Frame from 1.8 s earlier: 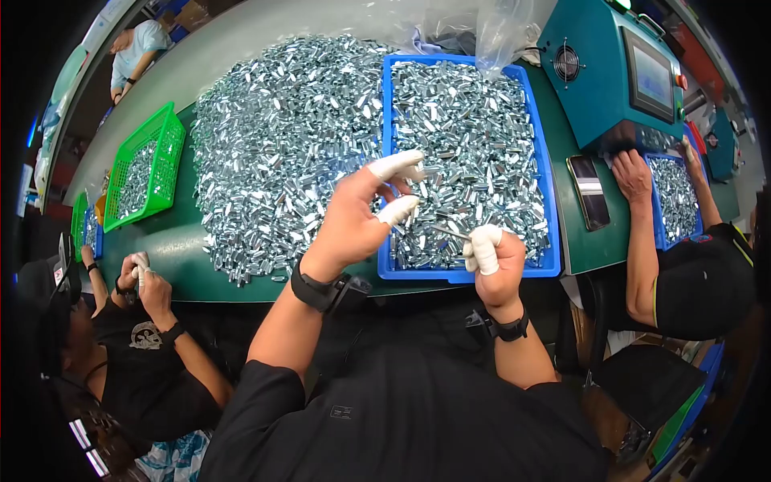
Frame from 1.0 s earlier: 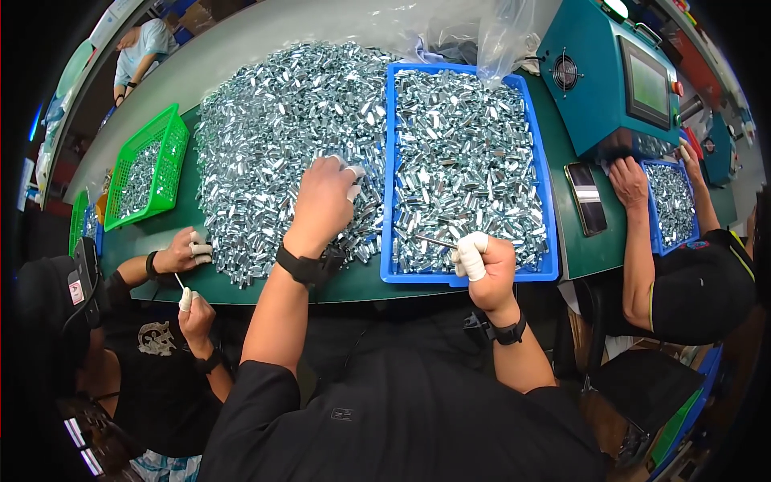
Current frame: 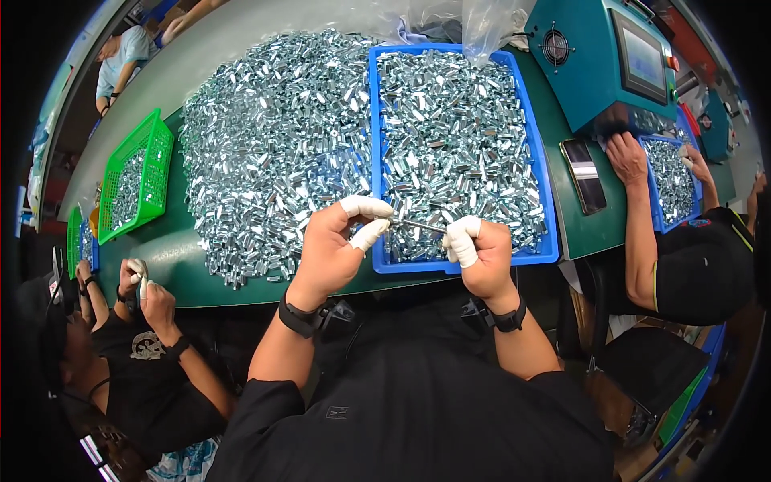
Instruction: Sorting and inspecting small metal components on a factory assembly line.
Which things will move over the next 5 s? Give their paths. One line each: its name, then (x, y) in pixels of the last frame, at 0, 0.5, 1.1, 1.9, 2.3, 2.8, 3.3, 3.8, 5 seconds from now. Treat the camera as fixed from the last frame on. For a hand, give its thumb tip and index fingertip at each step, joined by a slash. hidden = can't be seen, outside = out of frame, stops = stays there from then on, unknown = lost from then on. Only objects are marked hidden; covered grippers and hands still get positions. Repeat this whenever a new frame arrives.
thin metal rod tool: (425, 225) (423, 243) (441, 224) (426, 230) (419, 235) (430, 242) (425, 225) (429, 226) (425, 244)
small silver metal sleeve: (393, 218) (412, 240) (392, 192) hidden hidden hidden hidden hidden hidden
small silver metal sleeve: hidden hidden hidden (364, 196) (401, 231) (422, 238) (401, 211) hidden hidden
left hand: (382, 228)/(387, 211) (409, 245)/(406, 235) (394, 216)/(394, 194) (358, 200)/(360, 188) (389, 230)/(402, 220) (422, 240)/(427, 214) (394, 224)/(397, 197) (336, 153)/(337, 132) (416, 249)/(418, 235)
right hand: (447, 228)/(446, 244) (433, 235)/(434, 244) (457, 228)/(452, 246) (448, 230)/(445, 247) (432, 238)/(433, 242) (427, 244)/(432, 248) (444, 231)/(443, 242) (451, 228)/(446, 243) (425, 246)/(429, 246)

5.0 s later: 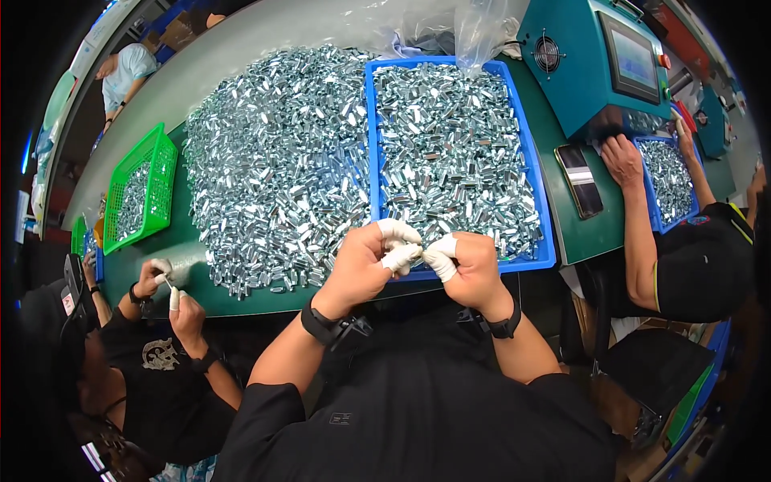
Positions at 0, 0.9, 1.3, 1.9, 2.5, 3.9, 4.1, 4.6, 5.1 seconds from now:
thin metal rod tool: (423, 253) (436, 230) (423, 231) (423, 235) stops
small silver metal sleeve: (418, 249) (407, 208) hidden hidden hidden hidden hidden hidden hidden
small silver metal sleeve: hidden hidden hidden (390, 226) (403, 238) hidden hidden hidden hidden
small silver metal sleeve: hidden hidden hidden hidden hidden hidden hidden (342, 202) (382, 229)
left hand: (414, 259)/(417, 245) (401, 217)/(401, 208) (347, 165)/(352, 145) (381, 226)/(391, 213) (398, 241)/(404, 229) (320, 185)/(323, 161) (309, 189)/(310, 174) (331, 201)/(342, 189) (374, 236)/(385, 209)
right hand: (423, 255)/(428, 255) (454, 236)/(450, 249) (442, 237)/(442, 244) (444, 234)/(441, 244) (436, 237)/(436, 243) (443, 238)/(441, 252) (443, 240)/(442, 252) (441, 240)/(440, 252) (437, 244)/(437, 249)

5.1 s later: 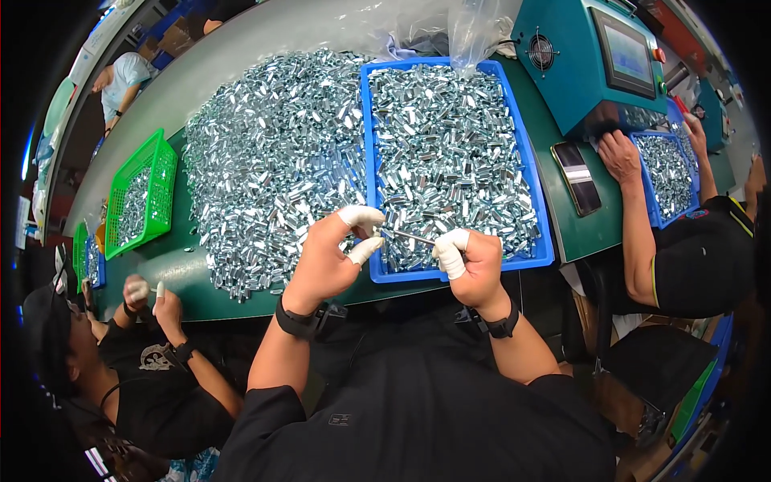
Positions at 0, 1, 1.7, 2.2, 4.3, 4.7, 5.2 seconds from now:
thin metal rod tool: (418, 239) (419, 252) (420, 246) (419, 238) (416, 246) stops
small silver metal sleeve: (379, 230) (413, 251) (411, 239) hidden hidden hidden hidden
small silver metal sleeve: hidden hidden hidden hidden (399, 244) (416, 254) (414, 246)
left hand: (372, 238)/(382, 211) (412, 257)/(408, 249) (404, 241)/(403, 239) (379, 190)/(384, 172) (391, 242)/(385, 231) (409, 253)/(401, 255) (411, 250)/(410, 241)
right hand: (434, 244)/(435, 249) (422, 252)/(429, 257) (423, 249)/(430, 254) (435, 246)/(440, 254) (425, 248)/(431, 251) (421, 254)/(428, 257) (426, 249)/(432, 256)

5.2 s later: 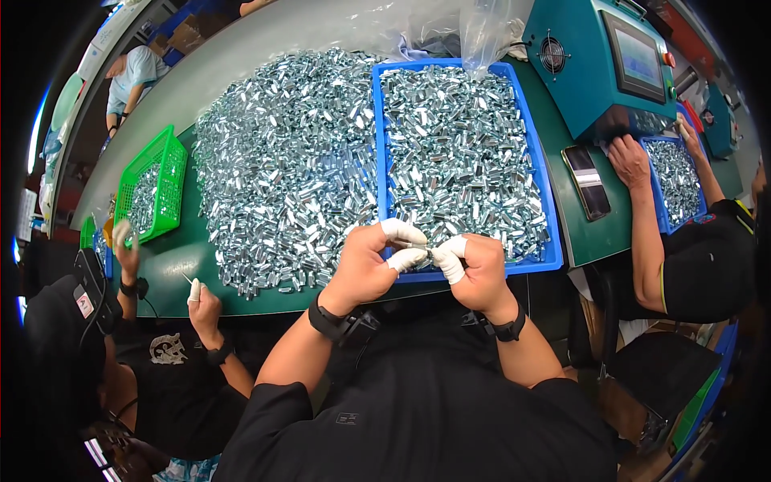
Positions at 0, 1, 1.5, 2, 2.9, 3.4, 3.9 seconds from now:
thin metal rod tool: (430, 249) (431, 234) (426, 237) (428, 238) (434, 251) (444, 235) (428, 243)
small silver metal sleeve: hidden hidden hidden (359, 201) (426, 247) (400, 201) hidden
left hand: (421, 250)/(420, 242) (349, 190)/(349, 172) (326, 194)/(326, 183) (353, 209)/(355, 197) (427, 254)/(430, 233) (397, 220)/(396, 205) (320, 209)/(326, 193)
right hand: (436, 251)/(441, 257) (449, 242)/(451, 246) (443, 243)/(446, 242) (448, 238)/(449, 242) (438, 248)/(440, 251) (460, 238)/(457, 249) (450, 241)/(451, 252)

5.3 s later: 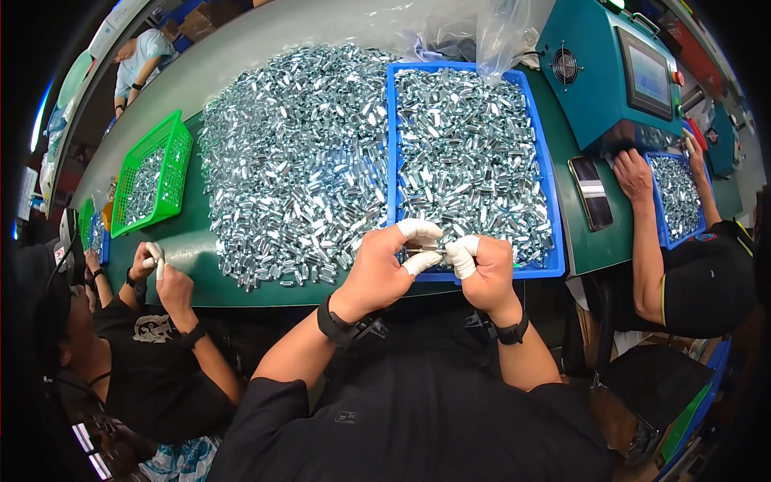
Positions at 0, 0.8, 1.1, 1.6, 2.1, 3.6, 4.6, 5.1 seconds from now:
small silver metal sleeve: hidden hidden hidden hidden (370, 192) (427, 248) hidden hidden
left hand: (434, 256)/(438, 233) (412, 223)/(416, 195) (327, 191)/(330, 177) (344, 192)/(344, 179) (366, 202)/(368, 191) (424, 254)/(425, 232) (310, 208)/(326, 194) (394, 230)/(395, 216)
right hand: (447, 245)/(448, 257) (471, 240)/(466, 257) (464, 240)/(460, 258) (462, 241)/(458, 255) (458, 243)/(456, 252) (449, 246)/(450, 254) (455, 244)/(454, 252) (451, 242)/(451, 247)

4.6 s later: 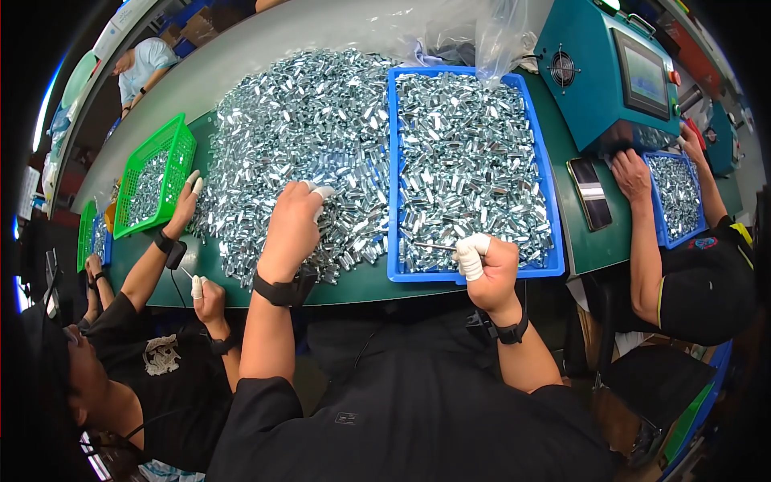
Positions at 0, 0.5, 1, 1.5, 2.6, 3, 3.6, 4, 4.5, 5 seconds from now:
thin metal rod tool: (438, 246) (439, 242) (431, 242) (430, 241) (605, 396) (675, 470) hidden hidden hidden outside
small silver metal sleeve: hidden (409, 233) (406, 237) (420, 243) (436, 244) (437, 247) (438, 246) (437, 240) (438, 235) (441, 248)
left hand: (315, 209)/(330, 195) (398, 230)/(398, 216) (399, 234)/(394, 227) (419, 242)/(413, 243) (427, 247)/(436, 226) (431, 251)/(441, 235) (433, 248)/(442, 233) (433, 243)/(440, 230) (434, 239)/(439, 228) (434, 253)/(439, 243)
right hand: (457, 244)/(456, 252) (453, 242)/(453, 247) (446, 242)/(449, 243) (436, 244)/(440, 253) (585, 282)/(553, 298) (699, 437)/(656, 451) unknown

